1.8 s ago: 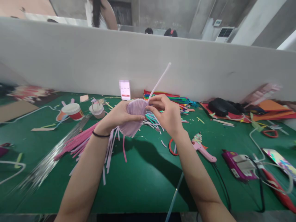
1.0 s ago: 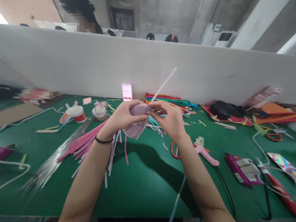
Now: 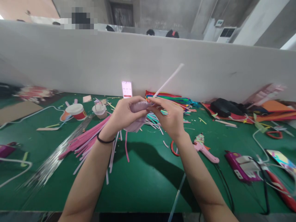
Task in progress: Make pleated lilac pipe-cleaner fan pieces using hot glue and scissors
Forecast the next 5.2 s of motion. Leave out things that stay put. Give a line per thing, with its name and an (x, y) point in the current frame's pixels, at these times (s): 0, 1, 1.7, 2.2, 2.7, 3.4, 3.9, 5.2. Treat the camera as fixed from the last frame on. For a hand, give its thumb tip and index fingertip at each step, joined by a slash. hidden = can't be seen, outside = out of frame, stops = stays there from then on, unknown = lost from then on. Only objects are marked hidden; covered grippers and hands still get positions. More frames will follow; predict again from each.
lilac pipe-cleaner fan on wire frame: (137, 116) (140, 116) (141, 118) (139, 120) (139, 123) (135, 124) (136, 115) (116, 129)
left hand: (149, 111)/(150, 106) (147, 111)/(146, 105) (151, 113)/(147, 107) (148, 105)/(147, 109) (150, 107)/(149, 114) (151, 117)/(147, 114) (144, 100)/(140, 104) (132, 114)/(130, 116)
right hand: (150, 108)/(147, 101) (151, 108)/(147, 109) (153, 106)/(152, 107) (154, 108)/(154, 109) (153, 111)/(152, 113) (150, 111)/(149, 111) (146, 112)/(144, 112) (165, 121)/(161, 119)

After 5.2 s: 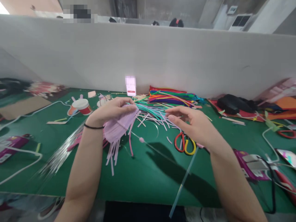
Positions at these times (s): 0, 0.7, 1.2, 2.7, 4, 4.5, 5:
lilac pipe-cleaner fan on wire frame: (120, 124) (139, 128) (141, 131) (147, 137) (149, 133) stops
pink hot glue gun: (208, 146) (208, 146) (208, 146) (208, 146) (208, 146) (207, 144) (216, 128)
left hand: (136, 109)/(135, 111) (128, 116)/(131, 116) (130, 119)/(134, 118) (140, 143)/(145, 142) (149, 146)/(158, 138) stops
right hand: (171, 117)/(166, 114) (156, 132)/(153, 129) (156, 134)/(156, 134) (164, 134)/(157, 131) (202, 136)/(203, 136) (213, 151)/(213, 145) (207, 133)/(210, 131)

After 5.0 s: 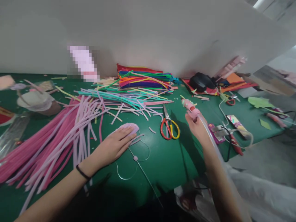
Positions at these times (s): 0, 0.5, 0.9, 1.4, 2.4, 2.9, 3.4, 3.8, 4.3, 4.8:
pink hot glue gun: (191, 109) (162, 127) (159, 126) stops
right hand: (186, 115)/(187, 113) (157, 132)/(157, 129) (156, 131)/(158, 132) (155, 130)/(157, 131) (154, 130)/(156, 131) (154, 130)/(156, 130) (155, 130)/(156, 130) (155, 130)/(156, 130) (156, 129)/(156, 131) (155, 129)/(155, 129)

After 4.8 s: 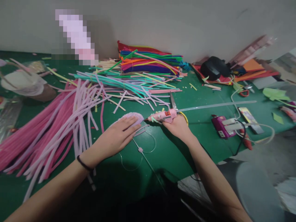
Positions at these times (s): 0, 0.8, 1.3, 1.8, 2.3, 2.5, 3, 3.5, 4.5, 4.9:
pink hot glue gun: (164, 116) (166, 113) (177, 107) (176, 107) (170, 108) (168, 110) (165, 111) stops
right hand: (161, 120)/(160, 119) (165, 120)/(169, 122) (170, 113)/(175, 117) (172, 114)/(177, 117) (169, 116)/(175, 115) (170, 117)/(174, 118) (167, 118)/(170, 116) (166, 119)/(168, 117) stops

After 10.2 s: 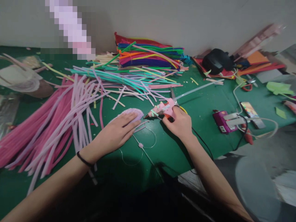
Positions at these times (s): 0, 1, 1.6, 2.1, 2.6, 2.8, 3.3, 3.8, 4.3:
pink hot glue gun: (164, 108) (164, 108) (164, 107) (187, 97) (191, 96) (193, 97) (190, 97) (194, 98) (194, 98)
right hand: (166, 115)/(169, 113) (165, 115)/(168, 112) (166, 115)/(170, 114) (184, 104)/(188, 107) (189, 101)/(193, 104) (191, 101)/(197, 103) (185, 101)/(193, 105) (166, 113)/(166, 111) (149, 118)/(149, 120)

